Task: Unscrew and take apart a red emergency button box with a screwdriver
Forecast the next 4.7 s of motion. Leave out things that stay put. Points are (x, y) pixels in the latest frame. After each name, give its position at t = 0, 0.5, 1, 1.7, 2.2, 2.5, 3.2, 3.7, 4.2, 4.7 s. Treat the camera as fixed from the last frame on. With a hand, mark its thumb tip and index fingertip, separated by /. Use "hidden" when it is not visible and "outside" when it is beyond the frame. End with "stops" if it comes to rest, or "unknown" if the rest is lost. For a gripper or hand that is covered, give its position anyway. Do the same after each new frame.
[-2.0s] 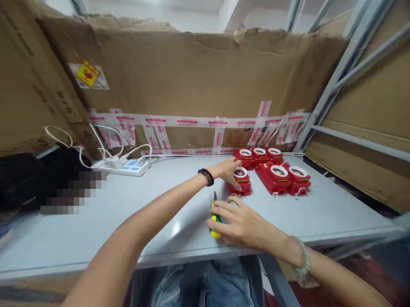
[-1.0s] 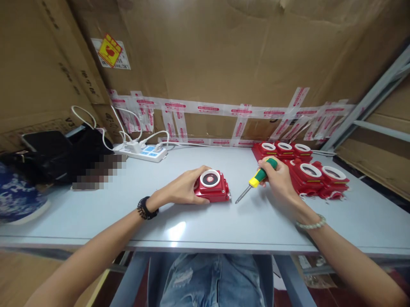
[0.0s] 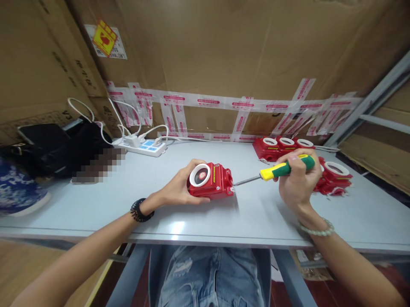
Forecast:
red emergency button box: (209, 181) (209, 180) (206, 178) (196, 175) (195, 175) (195, 176) (193, 174) (195, 174) (199, 177) (196, 174)
green and yellow screwdriver: (272, 172) (272, 173) (266, 171) (250, 169) (250, 173) (264, 165) (250, 192) (249, 195) (246, 199) (246, 194)
left hand: (209, 201)/(208, 168) (209, 200)/(207, 167) (206, 198)/(205, 166) (196, 193)/(194, 163) (194, 192)/(194, 163) (193, 193)/(195, 164) (194, 192)/(192, 161) (195, 190)/(194, 163) (196, 190)/(199, 166) (195, 189)/(196, 163)
right hand: (290, 155)/(293, 158) (290, 156)/(294, 158) (279, 155)/(284, 158) (260, 162)/(265, 156) (255, 166)/(264, 161) (271, 156)/(281, 154) (216, 177)/(221, 182) (220, 179)/(221, 185) (223, 183)/(221, 185) (229, 183)/(226, 181)

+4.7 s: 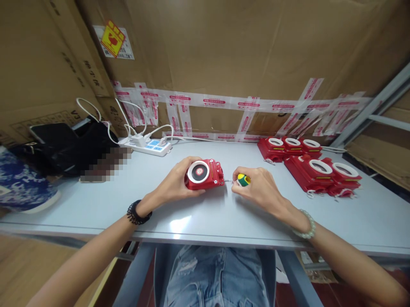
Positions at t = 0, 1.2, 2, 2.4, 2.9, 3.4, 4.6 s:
red emergency button box: (204, 174) (212, 178) (222, 188) stops
green and yellow screwdriver: (255, 195) (259, 216) (258, 161) (252, 159) (248, 155) (238, 153) (241, 154)
small metal hammer with chain: (229, 182) (223, 219) stops
left hand: (203, 190)/(204, 163) (208, 194)/(215, 167) (226, 202)/(226, 180) (228, 203)/(225, 182) stops
right hand: (237, 183)/(234, 182) (250, 213)/(245, 214) (262, 142)/(270, 141) (252, 142)/(259, 140) (247, 135)/(255, 134) (229, 136)/(238, 138) (233, 136)/(245, 139)

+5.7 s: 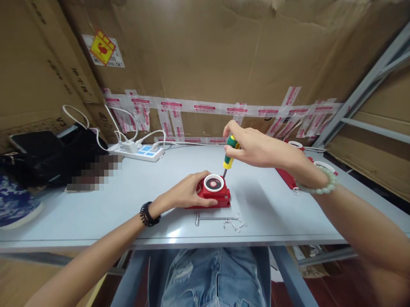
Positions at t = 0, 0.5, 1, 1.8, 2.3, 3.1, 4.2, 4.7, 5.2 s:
green and yellow screwdriver: (229, 155) (230, 156) (228, 155) (231, 155) (231, 155) (229, 155) (231, 153) (243, 149) (238, 173)
right hand: (227, 149)/(226, 142) (225, 143)/(230, 137) (223, 141)/(229, 139) (226, 143)/(230, 135) (229, 150)/(230, 134) (224, 151)/(229, 137) (232, 146)/(227, 132) (238, 142)/(232, 135) (224, 181)/(223, 178)

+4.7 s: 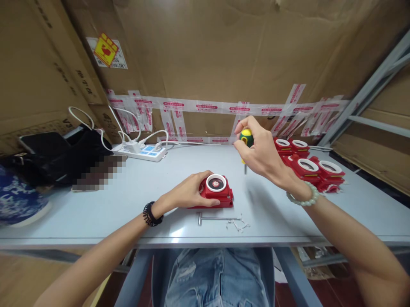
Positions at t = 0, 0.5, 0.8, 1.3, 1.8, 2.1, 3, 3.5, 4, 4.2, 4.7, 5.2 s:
green and yellow screwdriver: (245, 148) (240, 173) (238, 174) (238, 174) (238, 175) (243, 171) (256, 176) (239, 168) (239, 168) (238, 168) (232, 164) (231, 166)
small silver screw: hidden hidden hidden hidden hidden (230, 179) (225, 213) stops
left hand: (220, 203)/(216, 185) (220, 203)/(218, 185) (220, 204)/(218, 184) (219, 204)/(217, 185) (219, 204)/(217, 185) (220, 204)/(217, 185) (219, 196)/(215, 177) stops
right hand: (240, 142)/(234, 135) (226, 181)/(225, 178) (229, 180)/(224, 180) (227, 180)/(225, 178) (228, 179)/(223, 181) (233, 181)/(230, 182) (266, 131)/(272, 162) (253, 126)/(251, 153) (252, 126)/(252, 154) (251, 126)/(251, 152) (226, 139)/(230, 148) (227, 153)/(230, 148)

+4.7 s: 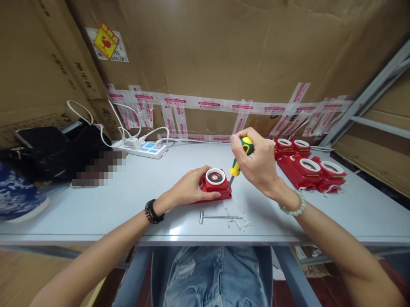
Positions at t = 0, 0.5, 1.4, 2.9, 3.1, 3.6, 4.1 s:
right hand: (232, 137)/(235, 146) (233, 151)/(235, 146) (229, 153)/(247, 155) (231, 152)/(239, 149) (237, 157)/(229, 146) (237, 156)/(227, 146) (224, 141)/(231, 136)

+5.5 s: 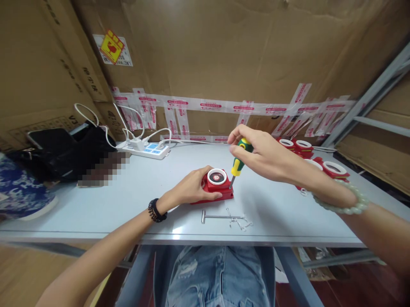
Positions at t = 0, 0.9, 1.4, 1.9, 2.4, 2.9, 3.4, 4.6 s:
green and yellow screwdriver: (238, 163) (238, 162) (239, 161) (237, 161) (237, 161) (236, 161) (242, 156) (243, 182)
small silver screw: (231, 187) (231, 187) (231, 187) (230, 187) (230, 187) (231, 187) (231, 184) (232, 213)
right hand: (234, 147)/(233, 148) (236, 151)/(235, 145) (240, 154)/(231, 142) (232, 152)/(233, 143) (232, 146)/(240, 145) (231, 147)/(230, 140) (243, 137)/(238, 132) (239, 164)/(241, 163)

